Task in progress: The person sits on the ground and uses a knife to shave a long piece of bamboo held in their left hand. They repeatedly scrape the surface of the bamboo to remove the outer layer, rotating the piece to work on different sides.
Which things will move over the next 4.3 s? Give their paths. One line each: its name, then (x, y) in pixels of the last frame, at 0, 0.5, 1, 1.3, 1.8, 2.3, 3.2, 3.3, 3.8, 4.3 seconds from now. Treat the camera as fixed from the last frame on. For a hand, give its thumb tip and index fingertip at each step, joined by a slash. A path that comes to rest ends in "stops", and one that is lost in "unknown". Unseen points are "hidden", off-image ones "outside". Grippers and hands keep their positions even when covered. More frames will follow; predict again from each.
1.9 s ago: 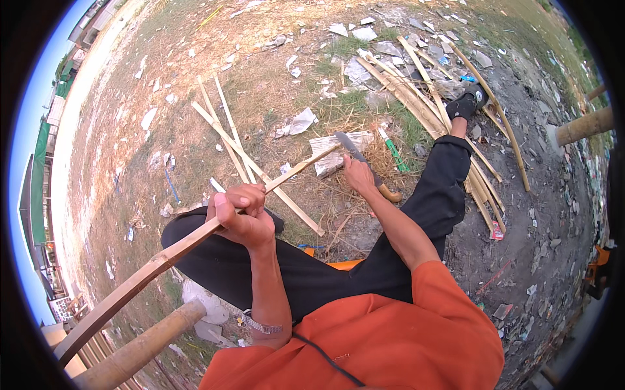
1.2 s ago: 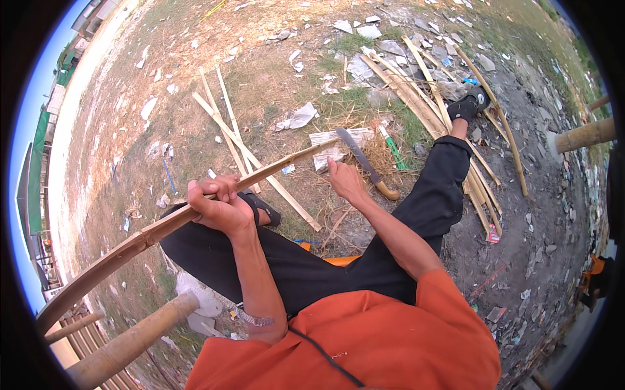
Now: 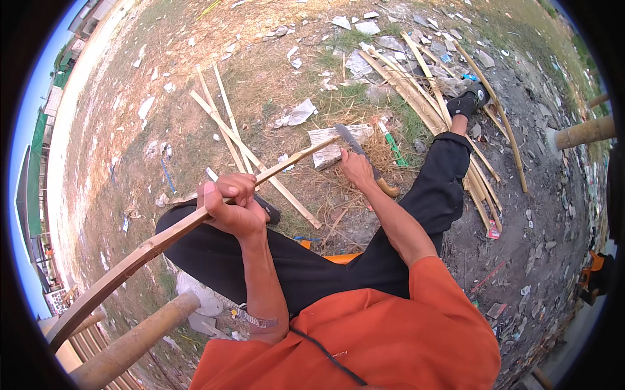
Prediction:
small blue-handled knife: (342, 149) (330, 160) (331, 157) (329, 158) (341, 153) (334, 160) (336, 155) (331, 159) stops
left hand: (206, 186)/(229, 197) (215, 192)/(232, 201) (224, 191)/(239, 200) (221, 191)/(235, 201) (218, 189)/(233, 200) (213, 191)/(229, 201) (217, 186)/(231, 195) (220, 189)/(233, 198) stops
right hand: (342, 150)/(346, 163) (331, 164)/(333, 174) (333, 159)/(336, 172) (331, 159)/(335, 169) (340, 156)/(345, 169) (338, 159)/(341, 170) (336, 158)/(339, 173) (334, 160)/(337, 175) stops

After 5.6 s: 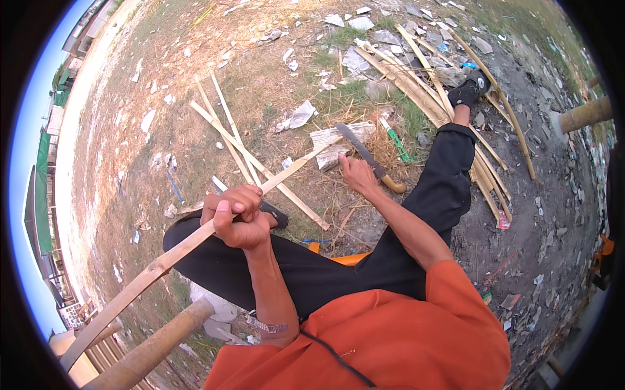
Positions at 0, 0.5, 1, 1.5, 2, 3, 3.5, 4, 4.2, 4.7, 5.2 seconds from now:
long split bamboo strip: (266, 187) (263, 183) (261, 185) (267, 186) (263, 185) (262, 183) (263, 184) (267, 187) (280, 184) (276, 190) (272, 186)
small blue-handled knife: (342, 155) (343, 149) (332, 152) (340, 151) (344, 150) (329, 175) (315, 166) (349, 153) (361, 149) (322, 167) (331, 149)
left hand: (219, 202)/(233, 209) (217, 200)/(229, 205) (219, 202)/(232, 209) (222, 202)/(234, 209) (220, 203)/(232, 209) (220, 198)/(231, 204) (222, 199)/(232, 205) (235, 192)/(243, 198) (241, 195)/(250, 201) (238, 205)/(246, 209) (234, 205)/(242, 209)
right hand: (342, 156)/(346, 168) (340, 152)/(344, 163) (336, 154)/(339, 167) (340, 152)/(342, 164) (344, 152)/(348, 164) (331, 177)/(334, 194) (317, 169)/(326, 179) (365, 165)/(371, 173) (361, 152)/(364, 164) (329, 162)/(333, 180) (334, 150)/(337, 168)

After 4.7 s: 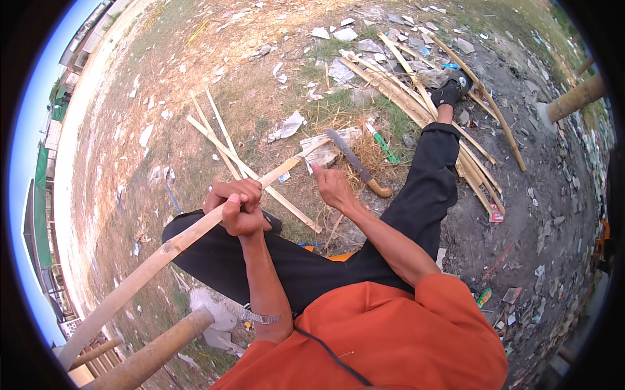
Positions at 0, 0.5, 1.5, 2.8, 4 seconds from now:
long split bamboo strip: (264, 182) (260, 179) (251, 180) (240, 185) (248, 184)
small blue-handled knife: (311, 169) (319, 153) (335, 155) (337, 162) (320, 166)
left hand: (230, 195)/(238, 200) (226, 195)/(234, 200) (217, 197)/(225, 200) (197, 194)/(208, 199) (209, 198)/(217, 204)
right hand: (316, 163)/(322, 182) (321, 153)/(327, 170) (338, 155)/(345, 168) (338, 162)/(348, 169) (318, 170)/(323, 172)

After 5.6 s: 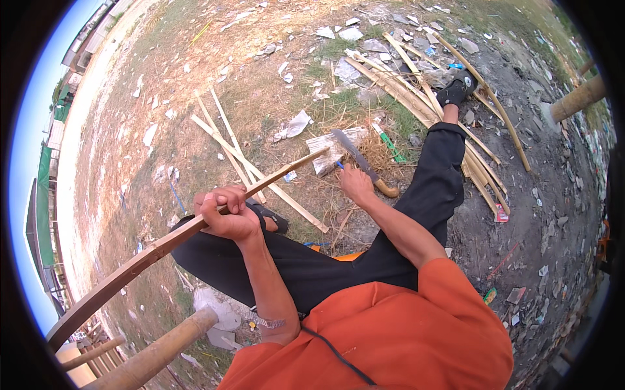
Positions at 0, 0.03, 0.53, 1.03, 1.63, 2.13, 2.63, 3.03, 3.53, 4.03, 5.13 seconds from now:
long split bamboo strip: (249, 192) (249, 192) (258, 191) (245, 194) (236, 194) (254, 192) (263, 186) (263, 189) (255, 192) (259, 190) (250, 193)
small blue-handled knife: (340, 165) (339, 164) (334, 158) (334, 161) (317, 159) (352, 169) (330, 159) (332, 156) (318, 163) (317, 171) (310, 174)
left hand: (206, 197)/(218, 205) (206, 197)/(218, 205) (214, 202)/(225, 209) (200, 202)/(213, 208) (194, 191)/(207, 200) (214, 195)/(225, 203) (222, 196)/(232, 205) (223, 198)/(232, 207) (218, 204)/(227, 211) (220, 202)/(228, 208) (209, 199)/(220, 208)
right hand: (338, 169)/(344, 170) (338, 170)/(344, 171) (336, 166)/(343, 166) (336, 168)/(342, 168) (319, 168)/(326, 165) (351, 174)/(358, 174) (331, 168)/(337, 168) (338, 164)/(341, 164) (324, 170)/(329, 175) (322, 179)/(330, 178) (315, 182)/(322, 180)

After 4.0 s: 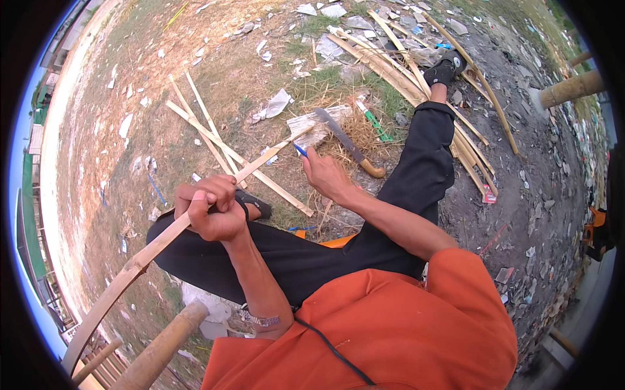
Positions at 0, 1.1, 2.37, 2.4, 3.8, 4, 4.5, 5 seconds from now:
long split bamboo strip: (239, 176) (230, 181) (245, 175) (243, 175) (230, 179) (228, 185) (237, 181) (235, 177)
small blue-handled knife: (301, 151) (294, 154) (319, 147) (318, 143) (337, 114) (319, 134) (306, 145) (305, 157)
left hand: (196, 194)/(206, 199) (184, 191)/(197, 200) (197, 190)/(207, 198) (195, 193)/(205, 200) (187, 187)/(198, 196) stops
right hand: (307, 159)/(315, 158) (300, 163)/(307, 160) (318, 154)/(325, 155) (318, 155)/(324, 156) (343, 120)/(348, 117) (324, 140)/(331, 143) (309, 155)/(317, 155) (305, 167)/(312, 167)

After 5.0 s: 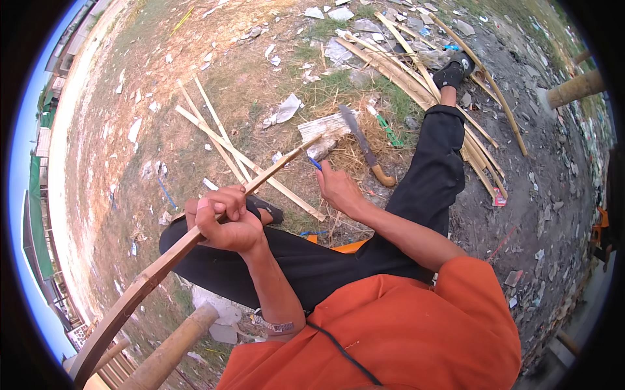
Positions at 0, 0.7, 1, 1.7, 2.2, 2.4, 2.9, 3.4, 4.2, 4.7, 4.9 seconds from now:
small blue-handled knife: (316, 164) (325, 160) (309, 162) (315, 166) (301, 163) (302, 161) (323, 157) (330, 154) (305, 156) (313, 149) (321, 140)
left hand: (200, 203)/(214, 211) (200, 201)/(211, 212) (208, 199)/(219, 210) (197, 202)/(210, 214) (187, 209)/(211, 197) (192, 216)/(220, 201) (191, 210)/(220, 204) (181, 209)/(215, 211) (186, 213)/(222, 218) (194, 209)/(225, 217) (197, 205)/(225, 214)
right hand: (316, 174)/(323, 173) (325, 173)/(332, 170) (312, 173)/(320, 172) (315, 174)/(322, 171) (303, 171)/(311, 170) (305, 171)/(313, 168) (324, 164)/(332, 167) (325, 161)/(334, 163) (317, 158)/(324, 169) (318, 150)/(325, 164) (325, 142)/(332, 154)

